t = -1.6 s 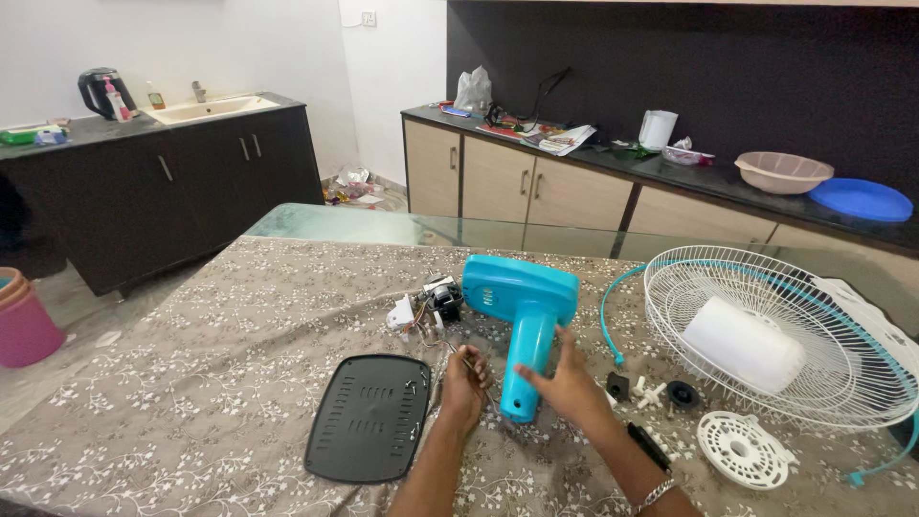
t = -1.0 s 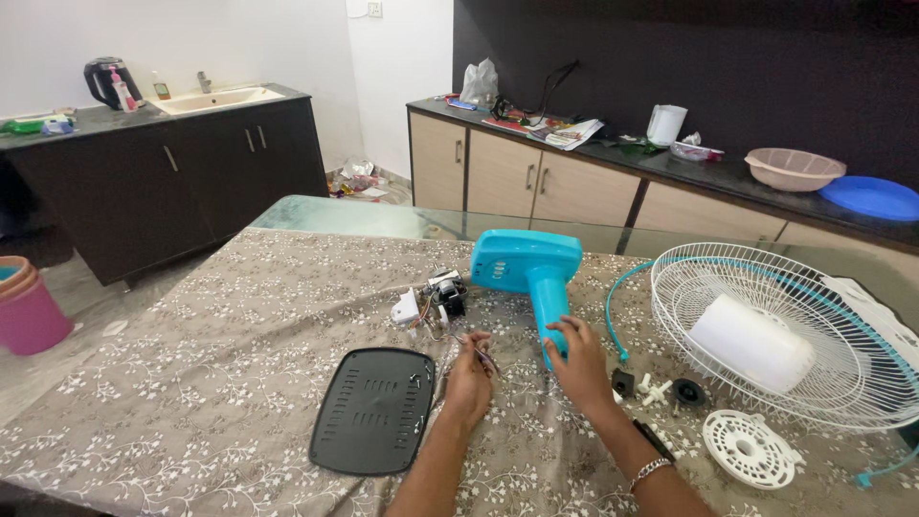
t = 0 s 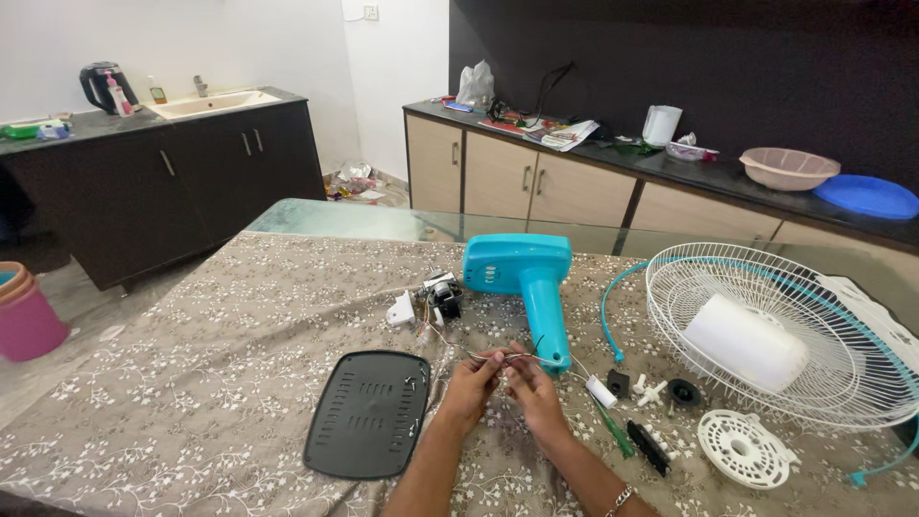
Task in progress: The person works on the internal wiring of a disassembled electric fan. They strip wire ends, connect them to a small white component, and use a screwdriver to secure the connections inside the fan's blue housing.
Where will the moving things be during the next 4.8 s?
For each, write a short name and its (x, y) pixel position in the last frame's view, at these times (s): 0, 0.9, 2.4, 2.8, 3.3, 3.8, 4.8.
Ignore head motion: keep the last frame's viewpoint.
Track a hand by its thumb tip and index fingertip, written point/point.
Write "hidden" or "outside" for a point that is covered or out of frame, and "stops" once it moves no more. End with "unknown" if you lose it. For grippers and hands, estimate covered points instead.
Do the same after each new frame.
bundle of motor wires: (503, 359) (521, 366) (521, 357) (524, 362) (510, 354) (513, 368) (518, 366)
left hand: (499, 356)/(508, 352) (511, 378)/(507, 368) (515, 358)/(514, 354) (516, 361)/(513, 360) (506, 348)/(499, 353) (511, 369)/(504, 366) (509, 369)/(502, 370)
right hand: (512, 371)/(513, 349) (534, 361)/(530, 362) (535, 359)/(531, 353) (544, 357)/(539, 342) (511, 374)/(508, 366) (520, 368)/(518, 367) (538, 358)/(529, 346)

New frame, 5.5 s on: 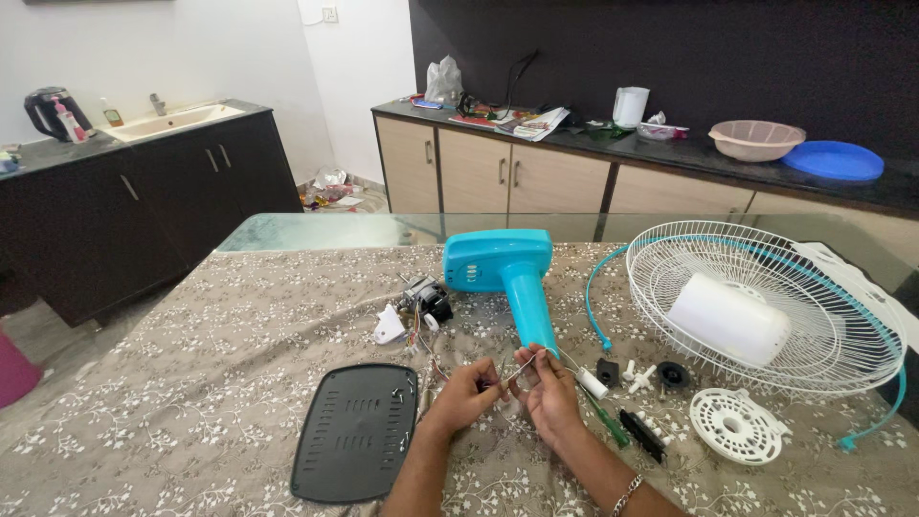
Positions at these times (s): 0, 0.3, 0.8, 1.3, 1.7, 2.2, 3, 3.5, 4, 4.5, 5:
bundle of motor wires: (508, 379) (512, 377) (511, 382) (512, 379) (510, 372) (514, 378) (523, 384) (526, 380) (529, 380) (511, 355) (521, 370)
left hand: (502, 387)/(492, 387) (500, 388)/(491, 388) (500, 391)/(492, 389) (503, 367)/(504, 361) (507, 363)/(500, 363) (517, 370)/(516, 362) (520, 383)/(522, 373) (517, 389)/(523, 376) (520, 396)/(525, 378) (502, 364)/(497, 370) (518, 383)/(513, 384)
right hand: (544, 354)/(534, 350) (551, 353)/(539, 348) (556, 352)/(541, 348) (542, 355)/(527, 354) (528, 360)/(515, 355) (545, 356)/(528, 355) (554, 349)/(542, 350) (552, 352)/(539, 350) (569, 351)/(559, 344) (542, 352)/(533, 335) (528, 363)/(507, 353)

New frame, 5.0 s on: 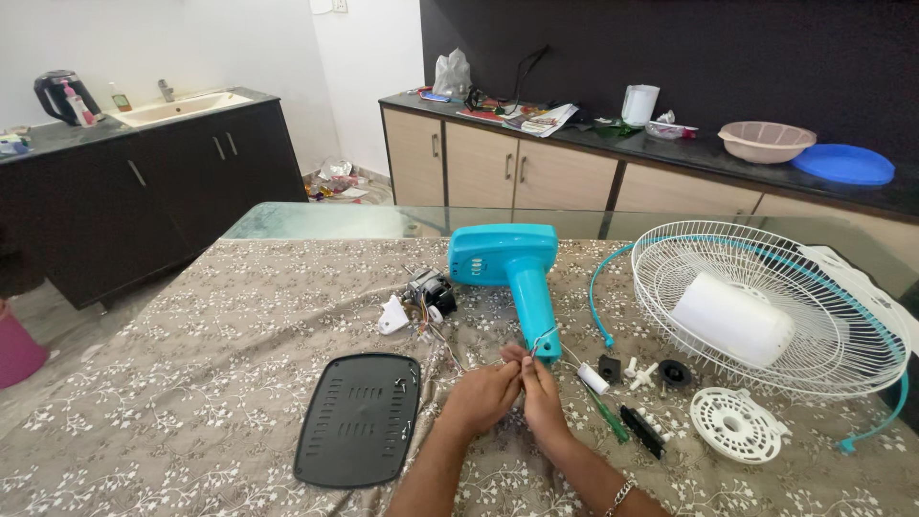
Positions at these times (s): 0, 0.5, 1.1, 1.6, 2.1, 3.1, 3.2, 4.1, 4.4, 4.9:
fan motor with white bracket: (429, 293) (429, 293) (429, 293) (429, 284) (434, 280) (448, 303) (448, 308) (454, 304) stops
bundle of motor wires: (521, 363) (526, 372) (494, 387) (495, 381) (488, 385) (493, 399) (494, 403) (520, 395) (530, 378) (534, 361)
left hand: (518, 376)/(513, 377) (524, 386)/(527, 380) (481, 357)/(480, 364) (445, 288)/(411, 254) (452, 308)/(423, 257) (470, 323)/(440, 272) (470, 331)/(443, 281) (495, 307)/(458, 266) (533, 330)/(530, 335) (543, 358)/(549, 347)
right hand: (529, 357)/(508, 346) (543, 355)/(526, 357) (526, 369)/(513, 393) (521, 371)/(514, 390) (517, 374)/(511, 393) (535, 354)/(529, 371) (538, 356)/(532, 372) (553, 349)/(541, 350) (565, 345)/(548, 348) (549, 349)/(539, 357)

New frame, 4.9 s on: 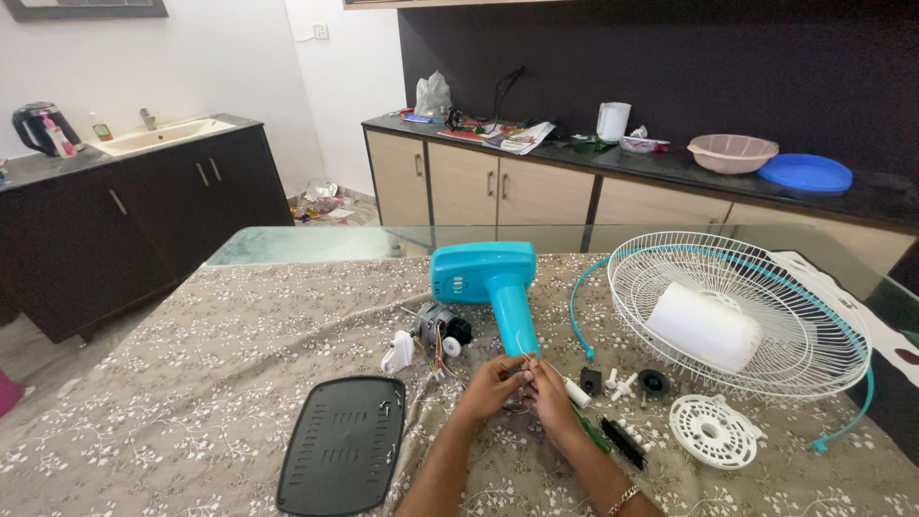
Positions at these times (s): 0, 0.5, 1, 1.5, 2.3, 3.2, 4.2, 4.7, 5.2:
bundle of motor wires: (521, 375) (507, 372) (510, 375) (517, 378) (517, 385) (507, 377) (504, 387) (502, 382) (507, 379)
left hand: (529, 371)/(536, 360) (509, 365)/(510, 361) (504, 361)/(502, 356) (511, 372)/(519, 363) (517, 379)/(516, 358) (506, 371)/(509, 362) (505, 376)/(509, 353) (503, 372)/(506, 365) (509, 369)/(508, 354)
right hand: (536, 362)/(526, 371) (521, 372)/(513, 378) (526, 368)/(515, 378) (527, 372)/(519, 370) (529, 375)/(520, 370) (517, 377)/(506, 378) (514, 379)/(501, 382) (510, 378)/(501, 374) (513, 375)/(509, 365)

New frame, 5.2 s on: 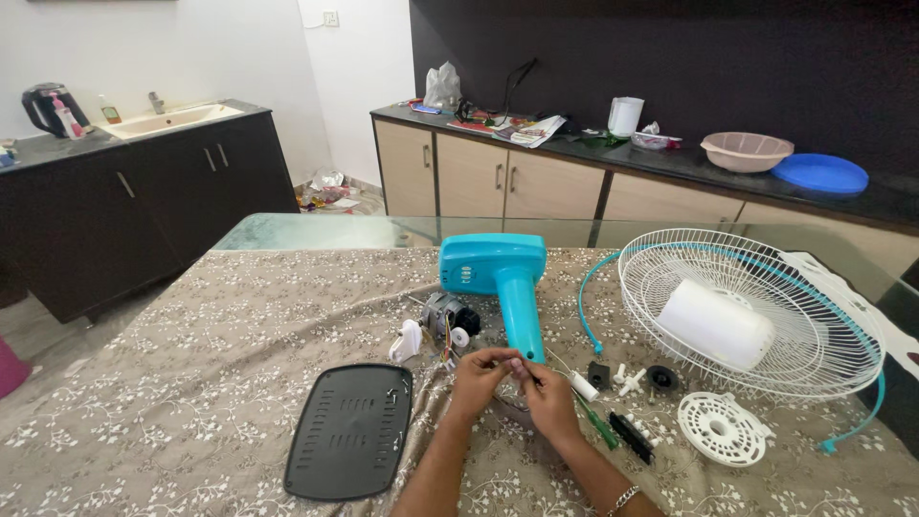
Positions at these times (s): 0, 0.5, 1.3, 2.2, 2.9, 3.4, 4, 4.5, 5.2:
blue fan stand housing: (507, 283) (507, 285) (501, 258) (486, 255) (507, 273) (500, 282) (480, 269) (481, 275) (489, 274)
bundle of motor wires: (511, 373) (536, 391) (532, 393) (531, 390) (525, 394) (530, 394) stops
left hand: (514, 364)/(513, 349) (536, 344)/(512, 329) (500, 288)/(527, 290) (519, 288)/(503, 284) (498, 312)/(494, 295) (499, 327)/(521, 332) (522, 309)/(512, 302) (521, 322)/(502, 313) (527, 340)/(493, 317)
right hand: (518, 369)/(514, 360) (547, 358)/(538, 349) (553, 356)/(542, 352) (546, 357)/(537, 356) (536, 360)/(527, 363) (542, 359)/(533, 357) (548, 359)/(543, 353) (541, 361)/(542, 355) (537, 365)/(551, 366)

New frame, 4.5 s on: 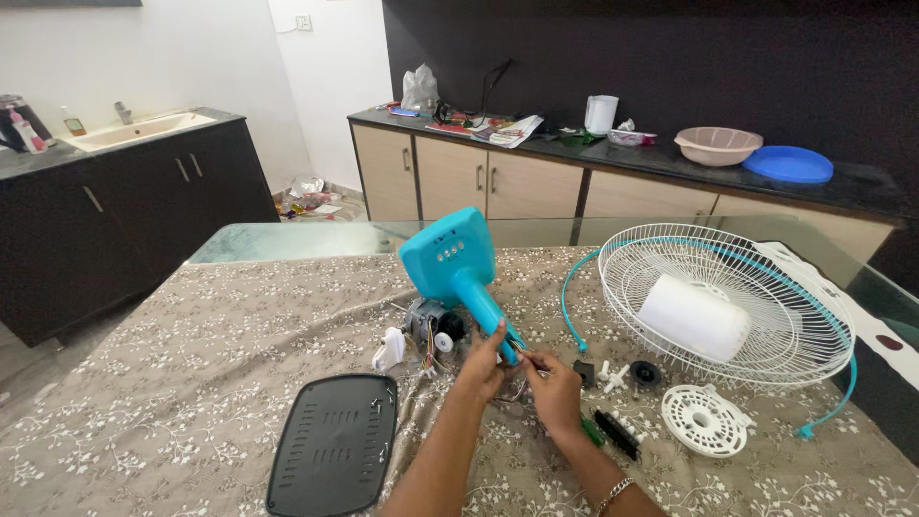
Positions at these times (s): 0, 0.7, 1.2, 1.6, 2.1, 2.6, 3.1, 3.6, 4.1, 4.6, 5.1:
blue fan stand housing: (462, 276) (469, 274) (480, 275) (474, 275) (468, 278) (466, 275) (470, 275) (466, 275) (464, 276) (462, 279) (483, 275)
left hand: (503, 322)/(485, 313) (510, 340)/(476, 318) (517, 347)/(478, 317) (512, 343)/(479, 319) (508, 342)/(477, 321) (509, 340)/(477, 318) (521, 352)/(480, 320) (525, 361)/(481, 318) (516, 367)/(475, 317) (515, 368)/(474, 313) (517, 374)/(476, 305)
right hand: (524, 361)/(525, 354) (520, 365)/(534, 365) (520, 372)/(521, 362) (517, 370)/(515, 360) (521, 353)/(543, 347) (532, 379)/(531, 383) (528, 376)/(532, 374) (527, 372)/(545, 371) (518, 389)/(522, 382) (515, 389)/(517, 383) (524, 386)/(528, 384)

